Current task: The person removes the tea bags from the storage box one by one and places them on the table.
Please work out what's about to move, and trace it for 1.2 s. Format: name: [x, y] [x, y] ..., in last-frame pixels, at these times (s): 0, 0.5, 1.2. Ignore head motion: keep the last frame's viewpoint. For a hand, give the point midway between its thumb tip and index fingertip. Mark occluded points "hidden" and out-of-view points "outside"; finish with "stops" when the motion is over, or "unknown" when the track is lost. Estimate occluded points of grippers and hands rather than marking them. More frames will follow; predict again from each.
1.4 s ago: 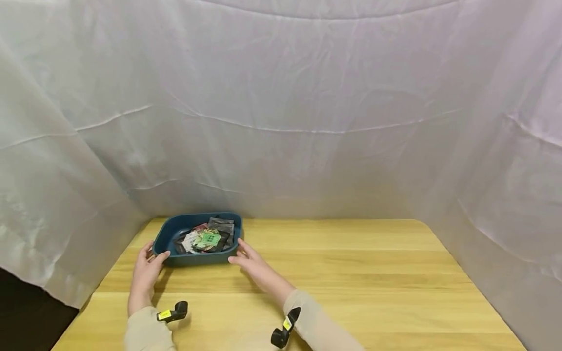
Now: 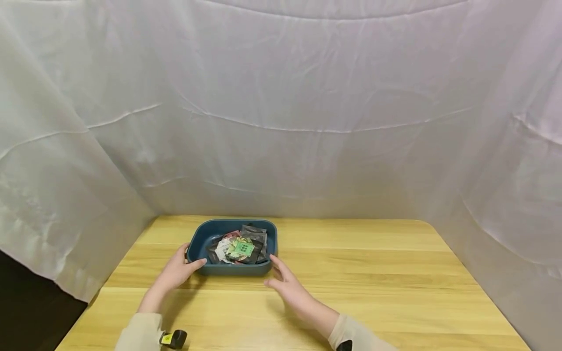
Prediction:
left hand: [198, 250] [197, 238] [202, 237]
right hand: [270, 267] [275, 261] [270, 234]

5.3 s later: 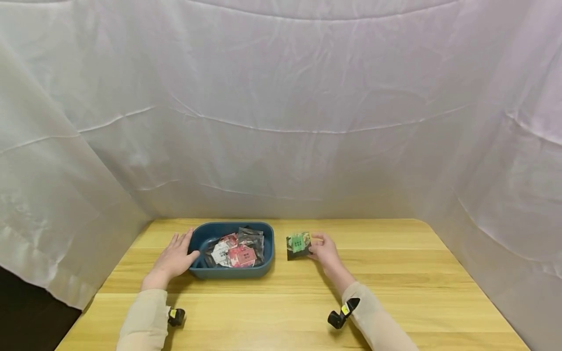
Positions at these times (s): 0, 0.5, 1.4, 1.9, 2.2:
right hand: [312, 242] [317, 246] [304, 241] [282, 233] [266, 230]

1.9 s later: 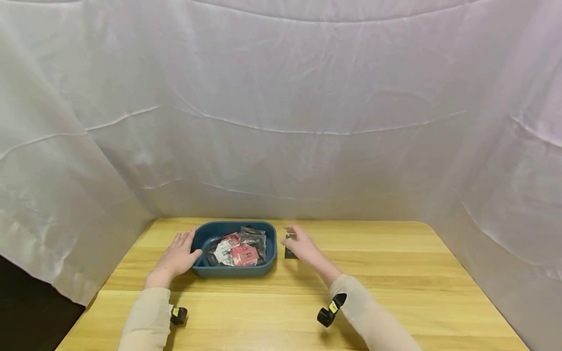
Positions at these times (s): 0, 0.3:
right hand: [284, 233] [268, 230]

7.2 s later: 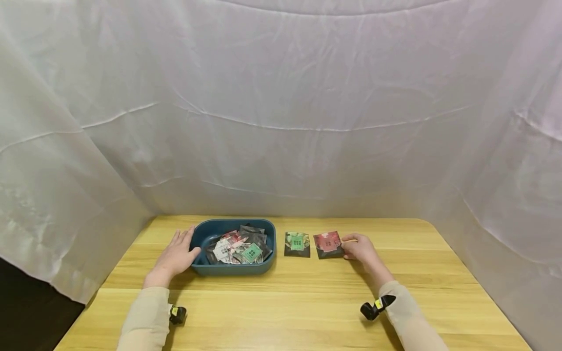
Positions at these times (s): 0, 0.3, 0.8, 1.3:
right hand: [344, 243] [346, 243] [333, 237] [303, 235]

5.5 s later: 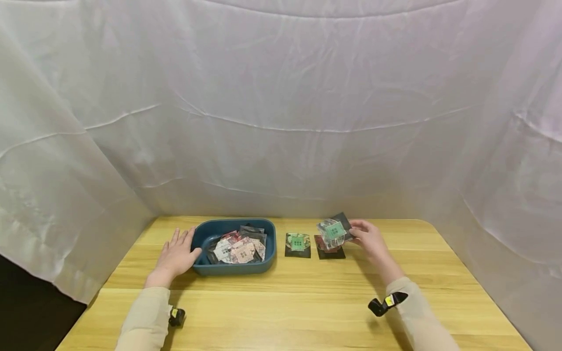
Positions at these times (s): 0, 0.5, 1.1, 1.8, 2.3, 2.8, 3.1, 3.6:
dark green tea bag: [335, 230] [356, 234] [365, 241] [362, 245] stops
right hand: [351, 227] [370, 231] [381, 240] [380, 242] [375, 235] [349, 230] [331, 229] [302, 226]

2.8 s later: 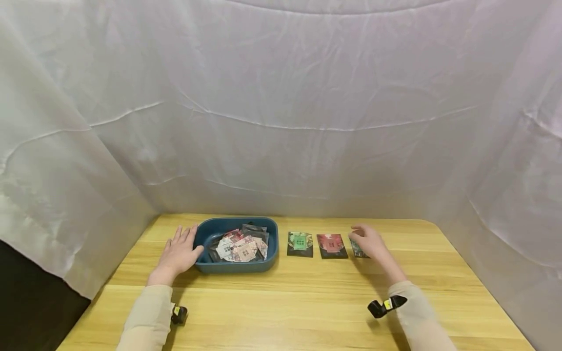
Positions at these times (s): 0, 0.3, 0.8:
right hand: [352, 230] [334, 228] [304, 226]

